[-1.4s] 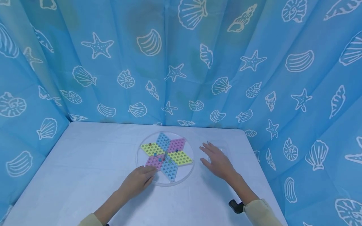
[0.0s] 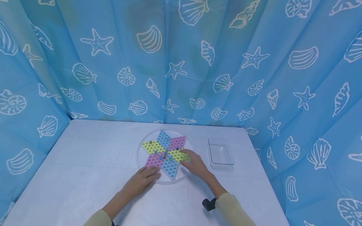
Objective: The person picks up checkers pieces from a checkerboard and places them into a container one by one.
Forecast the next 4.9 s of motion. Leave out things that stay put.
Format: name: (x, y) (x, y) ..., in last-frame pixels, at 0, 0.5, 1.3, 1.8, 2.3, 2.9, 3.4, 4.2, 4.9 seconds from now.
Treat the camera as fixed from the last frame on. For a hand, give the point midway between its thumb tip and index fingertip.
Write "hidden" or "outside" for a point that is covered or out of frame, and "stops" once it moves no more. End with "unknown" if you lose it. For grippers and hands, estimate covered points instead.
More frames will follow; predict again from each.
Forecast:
yellow glass marble: (170, 154) (170, 154) (170, 154) (171, 155) (170, 154) (179, 154) (198, 150) (215, 147) (212, 147)
right hand: (183, 154) (183, 153) (176, 156) (174, 157) (173, 156) (181, 154) (199, 148) (216, 146) (214, 146)

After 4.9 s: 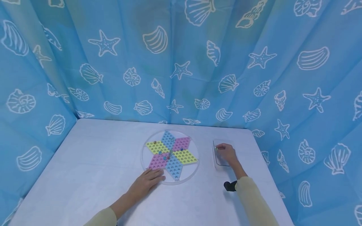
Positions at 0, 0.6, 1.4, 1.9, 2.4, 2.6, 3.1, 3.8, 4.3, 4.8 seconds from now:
right hand: (219, 147) (218, 148) (217, 147) (221, 138) (207, 139) (202, 141) (193, 145) (186, 149) stops

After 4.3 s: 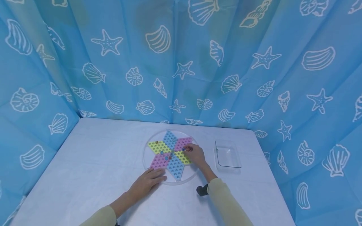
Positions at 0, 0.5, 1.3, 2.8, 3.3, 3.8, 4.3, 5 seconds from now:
blue glass marble: (183, 150) (184, 149) (190, 149) (222, 149) stops
right hand: (187, 149) (188, 148) (192, 148) (223, 147) stops

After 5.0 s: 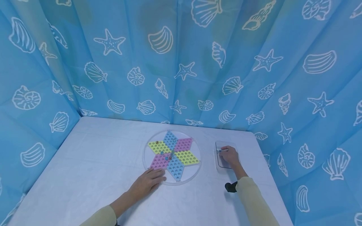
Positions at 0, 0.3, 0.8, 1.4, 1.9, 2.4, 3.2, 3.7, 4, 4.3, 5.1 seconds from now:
green glass marble: (173, 152) (173, 152) (173, 152) (173, 152) (173, 152) (173, 152) (173, 152) (173, 152) (173, 152) (173, 151) (180, 150)
right hand: (223, 150) (224, 147) (221, 140) (199, 141) (188, 145) (184, 146) (178, 149) (177, 149) (177, 149) (177, 150) (183, 149)

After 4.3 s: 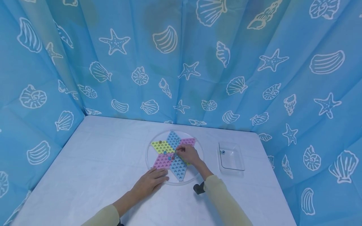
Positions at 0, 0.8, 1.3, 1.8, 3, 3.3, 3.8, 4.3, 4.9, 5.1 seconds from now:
green glass marble: (176, 151) (183, 150) (192, 147) (202, 147) (224, 150) (224, 151) (222, 153) stops
right hand: (180, 149) (186, 149) (194, 146) (204, 145) (225, 148) (225, 150) (223, 152) stops

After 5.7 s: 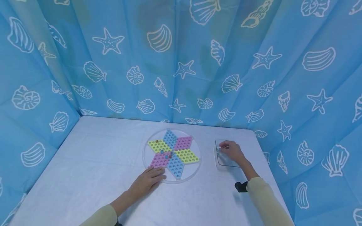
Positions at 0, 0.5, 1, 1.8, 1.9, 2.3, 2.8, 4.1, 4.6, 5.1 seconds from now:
right hand: (221, 146) (216, 141) (207, 141) (192, 145) (191, 145) (185, 147) (179, 150) (177, 152) stops

